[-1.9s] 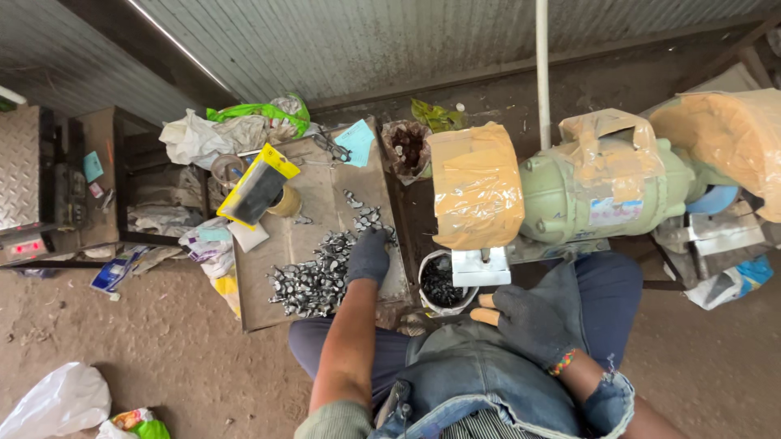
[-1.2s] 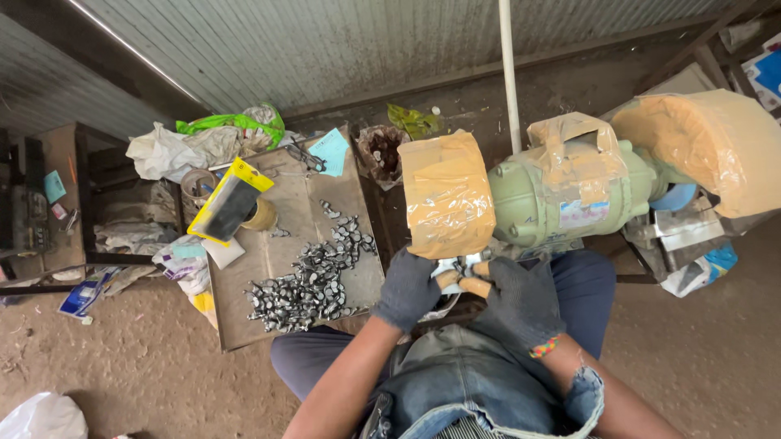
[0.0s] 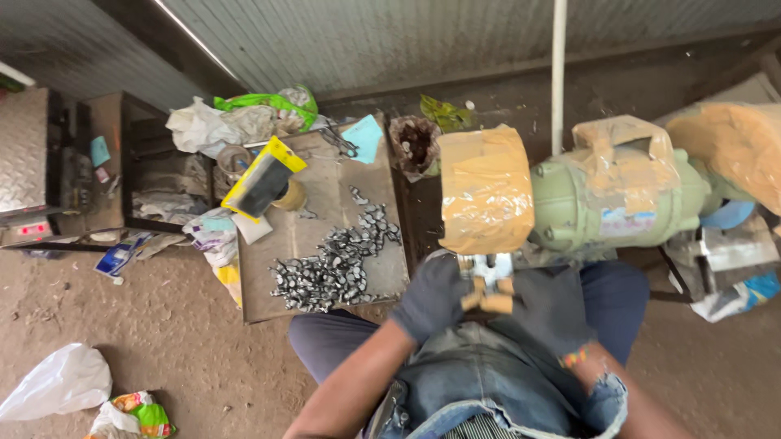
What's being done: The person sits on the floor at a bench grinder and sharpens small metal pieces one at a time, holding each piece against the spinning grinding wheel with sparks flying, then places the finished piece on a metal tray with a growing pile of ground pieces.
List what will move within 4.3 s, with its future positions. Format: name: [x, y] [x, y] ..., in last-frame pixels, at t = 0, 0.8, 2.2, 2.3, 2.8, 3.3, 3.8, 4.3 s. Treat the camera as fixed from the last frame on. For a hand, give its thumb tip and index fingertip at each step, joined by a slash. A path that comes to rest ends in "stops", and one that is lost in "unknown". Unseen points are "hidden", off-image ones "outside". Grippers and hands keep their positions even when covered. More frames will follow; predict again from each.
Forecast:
left hand: [465, 301]/[476, 288] [409, 286]/[411, 267] [463, 323]/[477, 307] [439, 309]/[451, 293] [399, 268]/[399, 250] [475, 283]/[470, 254] [465, 269]/[477, 251] [457, 313]/[461, 295]
right hand: [489, 300]/[490, 286] [476, 332]/[484, 315] [487, 319]/[496, 302] [483, 329]/[490, 311] [475, 337]/[483, 318] [488, 302]/[500, 279] [508, 273]/[506, 260] [483, 336]/[490, 318]

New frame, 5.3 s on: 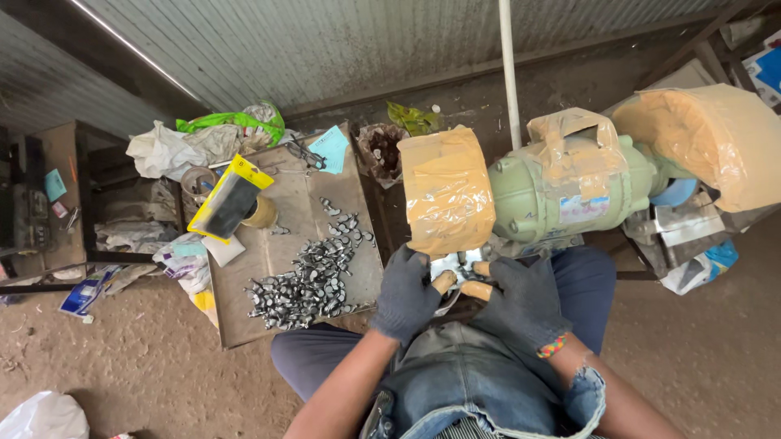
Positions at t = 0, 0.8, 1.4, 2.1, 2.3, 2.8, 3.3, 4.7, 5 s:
small metal piece: hidden hidden hidden [458, 284] [464, 267] [458, 262] hidden hidden hidden
left hand: [448, 276]/[440, 248] [439, 269]/[446, 254] [355, 259]/[356, 240] [445, 283]/[431, 254] [452, 269]/[452, 246] [428, 266]/[447, 249] [392, 310]/[381, 279] [449, 263]/[451, 246] [451, 267]/[452, 250]
right hand: [465, 293]/[477, 273] [473, 266]/[470, 255] [453, 330]/[459, 312] [459, 305]/[466, 283] [461, 283]/[460, 268] [471, 268]/[469, 250] [450, 336]/[457, 316] [464, 275]/[467, 260] [468, 274]/[471, 256]

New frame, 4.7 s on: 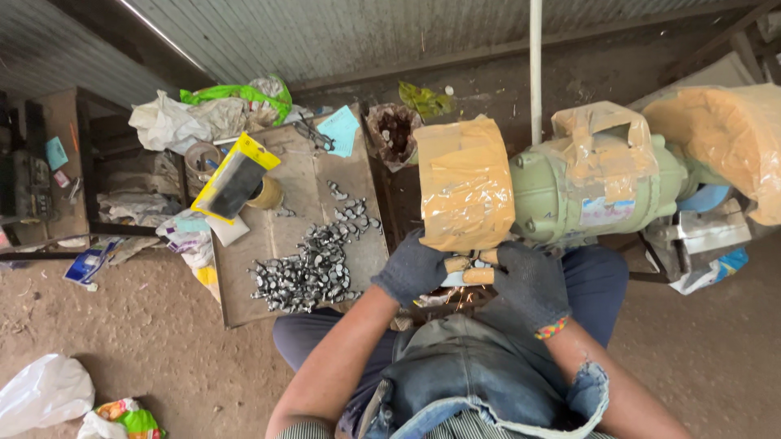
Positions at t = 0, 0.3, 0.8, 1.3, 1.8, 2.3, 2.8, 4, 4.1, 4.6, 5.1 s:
small metal piece: hidden hidden hidden hidden hidden [463, 302] [478, 261] hidden hidden hidden hidden
left hand: [460, 261]/[463, 243] [462, 265]/[464, 248] [458, 263]/[464, 243] [455, 275]/[459, 258] [366, 299]/[366, 284] [451, 312]/[453, 284] [466, 267]/[467, 245] [367, 174]/[332, 155] [375, 188]/[352, 166] [391, 248]/[383, 235] [340, 248]/[358, 250]
right hand: [476, 276]/[479, 260] [479, 274]/[484, 256] [487, 284]/[472, 274] [483, 280]/[482, 267] [482, 316]/[477, 308] [473, 311]/[473, 300] [477, 278]/[483, 262] [492, 324]/[482, 312] [495, 319]/[491, 305] [492, 324]/[487, 308] [466, 328]/[476, 308]

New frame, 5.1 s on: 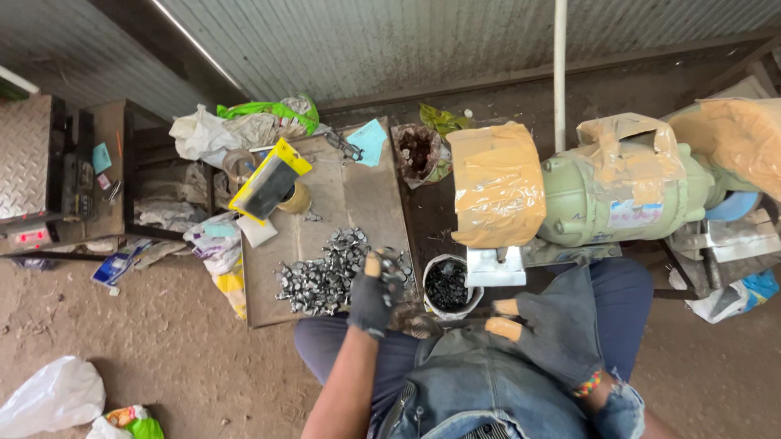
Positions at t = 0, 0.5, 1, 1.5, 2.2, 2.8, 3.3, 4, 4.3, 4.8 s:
handful of small metal pieces: [390, 276] [454, 326] [441, 295] [442, 312] [444, 334] hidden hidden hidden [460, 318] hidden
small metal piece: hidden hidden [500, 280] [503, 262] hidden hidden hidden hidden hidden hidden
small metal piece: hidden hidden hidden hidden hidden [495, 289] [506, 262] [502, 280] hidden hidden
left hand: [371, 245]/[388, 249] [453, 322]/[472, 300] [472, 288]/[466, 282] [481, 266]/[483, 257] [438, 301]/[456, 304] [490, 295]/[486, 281] [494, 266]/[487, 249] [493, 291]/[486, 278] [447, 297]/[459, 297] [487, 287]/[469, 256]
right hand: [493, 327]/[503, 309] [464, 356]/[459, 324] [502, 293]/[507, 272] [500, 274]/[504, 256] [486, 328]/[484, 306] [504, 302]/[501, 290] [508, 276]/[516, 261] [505, 294]/[507, 278] [486, 331]/[483, 301] [511, 296]/[513, 280]

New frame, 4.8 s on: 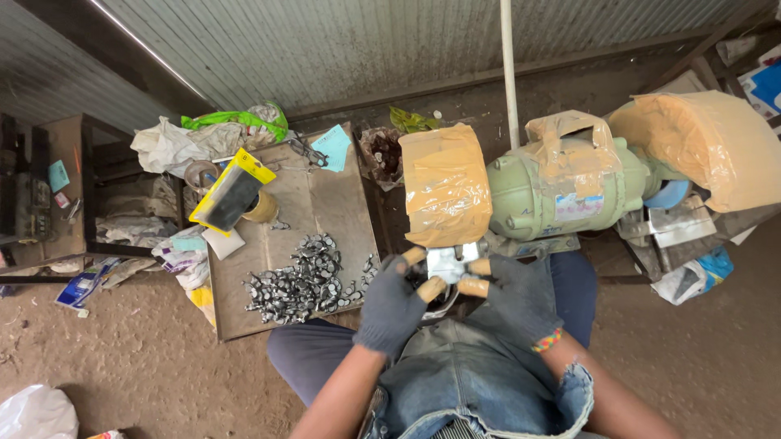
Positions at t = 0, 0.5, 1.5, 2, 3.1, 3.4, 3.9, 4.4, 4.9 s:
small metal piece: [463, 274] [461, 257] hidden hidden hidden hidden hidden hidden hidden
small metal piece: hidden hidden [414, 269] [462, 265] hidden hidden hidden hidden hidden
small metal piece: hidden hidden hidden hidden hidden hidden [455, 286] [461, 258] [461, 287]
left hand: [440, 286]/[424, 257] [451, 264]/[447, 252] [408, 299]/[419, 280] [449, 268]/[440, 239] [403, 288]/[403, 270] [370, 268]/[369, 245] [432, 284]/[430, 264] [447, 261]/[449, 246] [447, 302]/[448, 285]
right hand: [465, 293]/[467, 277] [469, 265]/[467, 250] [432, 316]/[424, 313] [472, 278]/[471, 260] [450, 320]/[453, 306] [451, 319]/[454, 305] [452, 301]/[455, 274] [464, 270]/[467, 255] [465, 294]/[466, 280]

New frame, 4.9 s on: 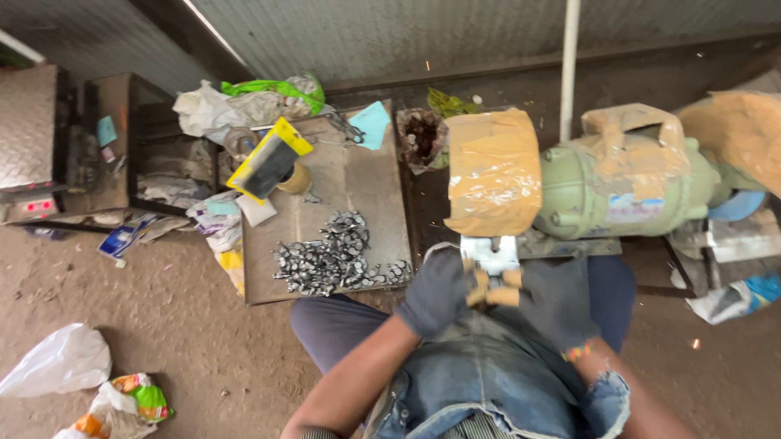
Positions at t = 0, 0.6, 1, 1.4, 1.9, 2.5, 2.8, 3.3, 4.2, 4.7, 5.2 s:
small metal piece: hidden hidden [495, 270] [500, 251] [492, 250] hidden hidden hidden hidden hidden hidden
small metal piece: hidden hidden hidden hidden hidden hidden hidden hidden hidden [477, 314] [499, 253]
left hand: [478, 294]/[481, 277] [410, 266]/[414, 247] [480, 271]/[469, 253] [485, 250]/[487, 239] [477, 255]/[480, 234] [403, 285]/[411, 262] [433, 271]/[431, 261] [487, 254]/[485, 238] [402, 287]/[403, 252] [465, 311]/[465, 276] [484, 253]/[487, 239]
right hand: [498, 287]/[500, 273] [477, 316]/[483, 298] [491, 286]/[497, 266] [501, 266]/[494, 253] [501, 264]/[508, 251] [477, 311]/[484, 297] [474, 317]/[477, 284] [498, 265]/[508, 251] [478, 318]/[485, 303] [481, 327]/[479, 291] [499, 264]/[503, 246]

